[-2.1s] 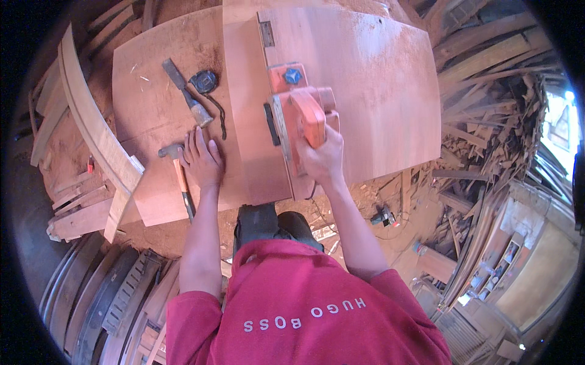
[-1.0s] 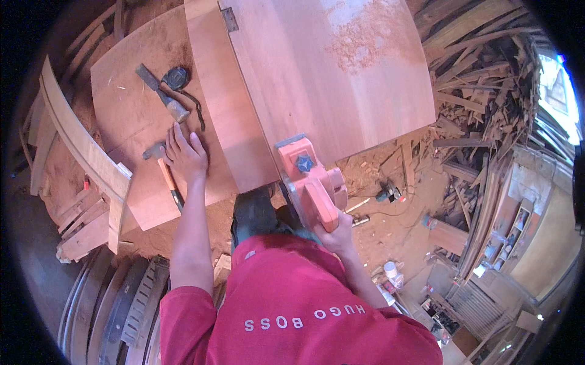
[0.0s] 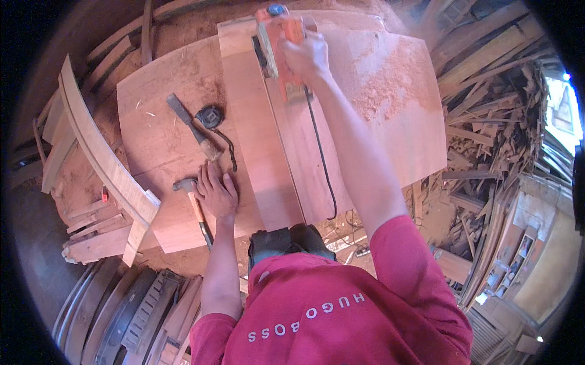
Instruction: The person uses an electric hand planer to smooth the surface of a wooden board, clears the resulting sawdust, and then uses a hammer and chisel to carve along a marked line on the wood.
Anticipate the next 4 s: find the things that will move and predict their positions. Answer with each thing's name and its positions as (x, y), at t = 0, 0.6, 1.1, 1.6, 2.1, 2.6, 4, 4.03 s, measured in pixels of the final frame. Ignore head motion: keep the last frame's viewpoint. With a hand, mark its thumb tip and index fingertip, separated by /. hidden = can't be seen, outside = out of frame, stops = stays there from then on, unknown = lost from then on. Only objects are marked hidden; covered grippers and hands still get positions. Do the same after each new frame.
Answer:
orange electric hand planer: (285, 44) (345, 232) (334, 180) (312, 90) (303, 37) (359, 224) (324, 30) (327, 36)
left hand: (225, 174)/(208, 162) (222, 171)/(205, 160) (221, 171)/(203, 161) (221, 173)/(203, 163) (219, 176)/(203, 165) (257, 103)/(247, 92) (264, 107)/(248, 97) (264, 106)/(248, 97)
right hand: (279, 38)/(287, 48) (345, 257)/(347, 249) (332, 205)/(337, 202) (310, 105)/(313, 103) (302, 42)/(306, 42) (357, 254)/(362, 247) (321, 26)/(323, 34) (323, 28)/(325, 36)

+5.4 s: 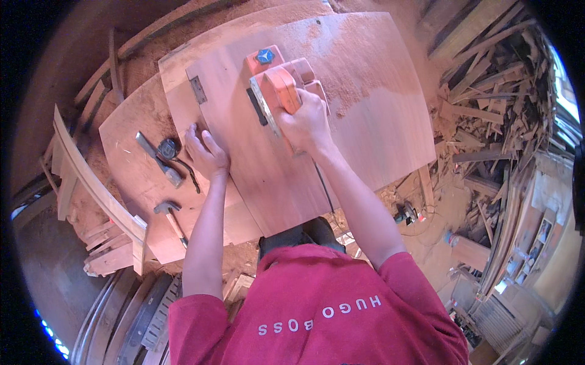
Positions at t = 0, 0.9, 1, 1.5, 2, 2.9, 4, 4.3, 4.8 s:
orange electric hand planer: (282, 93) (343, 183) (352, 216) (339, 168) (313, 95) (360, 162) (342, 104) (320, 61) (322, 45)
left hand: (204, 132)/(192, 125) (203, 130)/(192, 123) (203, 130)/(191, 123) (202, 130)/(191, 123) (204, 133)/(191, 127) (214, 122)/(196, 110) (249, 94)/(231, 82) stops
right hand: (279, 106)/(286, 107) (344, 214)/(347, 200) (354, 246)/(358, 235) (338, 198)/(343, 192) (312, 108)/(318, 110) (359, 190)/(364, 176) (342, 120)/(345, 123) (318, 64)/(322, 68) (315, 43)/(319, 47)

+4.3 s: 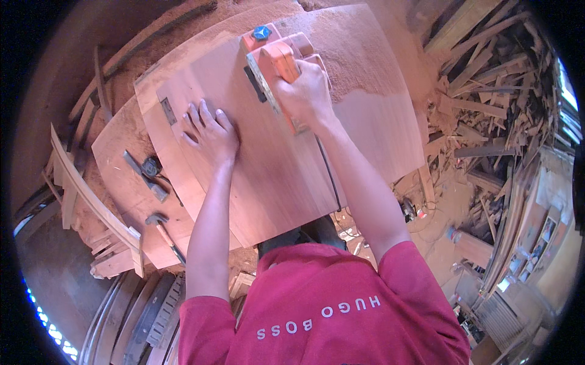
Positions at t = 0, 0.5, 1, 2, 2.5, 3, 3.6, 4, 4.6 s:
orange electric hand planer: (280, 71) (280, 53) (365, 217) (320, 87) (287, 26) (417, 222) (408, 250) (366, 227) (331, 219)
wide wooden board with a hinge: (288, 120) (288, 120) (288, 120) (288, 120) (288, 120) (288, 120) (264, 119) (248, 129) (248, 129)
left hand: (219, 112)/(201, 102) (218, 110)/(200, 99) (214, 106)/(197, 97) (217, 111)/(199, 101) (220, 112)/(201, 101) (387, 110)/(393, 92) (382, 129)/(385, 113) (203, 119)/(182, 106) (200, 134)/(179, 123)
right hand: (276, 76)/(283, 78) (269, 54)/(279, 56) (364, 247)/(372, 240) (319, 96)/(325, 100) (276, 11)/(284, 19) (423, 246)/(427, 241) (400, 277)/(404, 274) (364, 254)/(370, 248) (330, 247)/(338, 241)

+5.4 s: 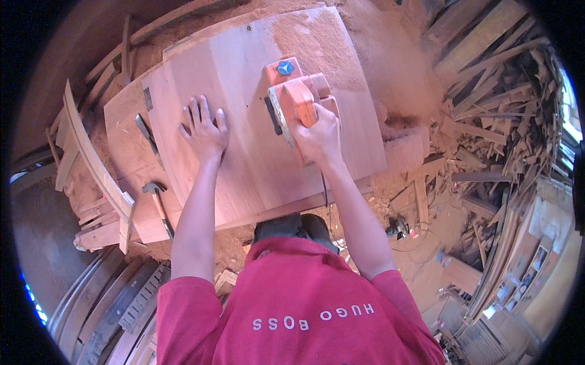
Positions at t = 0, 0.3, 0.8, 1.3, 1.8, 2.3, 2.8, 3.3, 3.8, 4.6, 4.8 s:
orange electric hand planer: (299, 104) (283, 66) (266, 16) (348, 208) (338, 163) (318, 98) (293, 35) (326, 84) (359, 189) (324, 59) (313, 36)
right hand: (295, 118)/(301, 119) (278, 71)/(285, 73) (253, 6)/(269, 16) (348, 239)/(353, 231) (336, 189)/(344, 187) (315, 110)/(321, 113) (289, 31)/(298, 39) (329, 96)/(331, 90) (359, 218)/(365, 212) (322, 65)/(327, 71) (308, 33)/(316, 41)

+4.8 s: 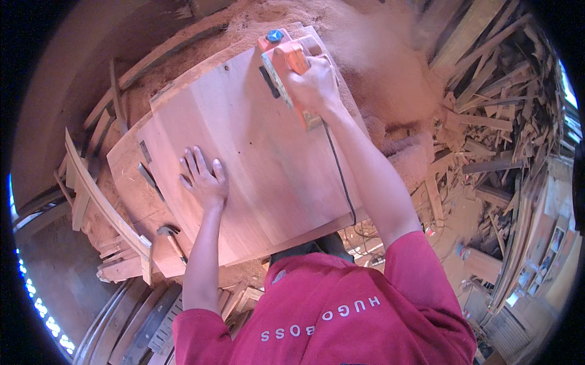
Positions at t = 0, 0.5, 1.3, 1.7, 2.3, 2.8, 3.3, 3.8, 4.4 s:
orange electric hand planer: (292, 69) (291, 56) (365, 189) (347, 144) (304, 61) (307, 49) (389, 209) (372, 146) (328, 60)
right hand: (285, 69)/(296, 73) (279, 54)/(294, 54) (368, 219)/(374, 213) (351, 166)/(354, 160) (303, 62)/(310, 66) (298, 47)/(309, 51) (392, 239)/(397, 234) (371, 168)/(378, 164) (325, 60)/(332, 66)

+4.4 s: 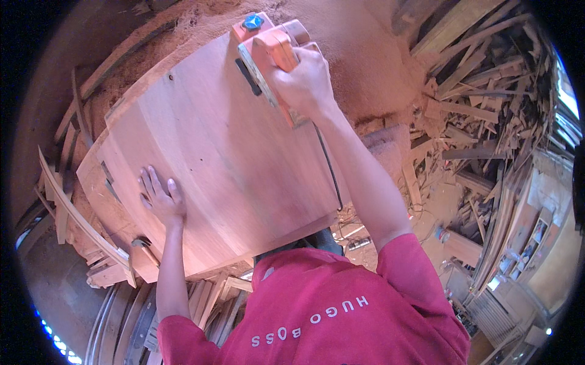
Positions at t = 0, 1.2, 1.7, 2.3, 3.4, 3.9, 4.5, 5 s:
orange electric hand planer: (272, 62) (412, 275) (344, 305) (320, 310) (415, 201) (417, 171) stops
left hand: (170, 179)/(148, 168) (339, 186)/(338, 162) (321, 180)/(321, 156) (321, 183)/(327, 155) (295, 174)/(259, 154) (291, 185)/(254, 170) (291, 183)/(258, 165) (330, 188)/(297, 162)
right hand: (268, 64)/(280, 69) (407, 272)/(406, 271) (339, 304)/(338, 307) (319, 310)/(315, 309) (405, 204)/(408, 203) (413, 179)/(414, 174) (413, 183)/(418, 178) (381, 229)/(383, 225)

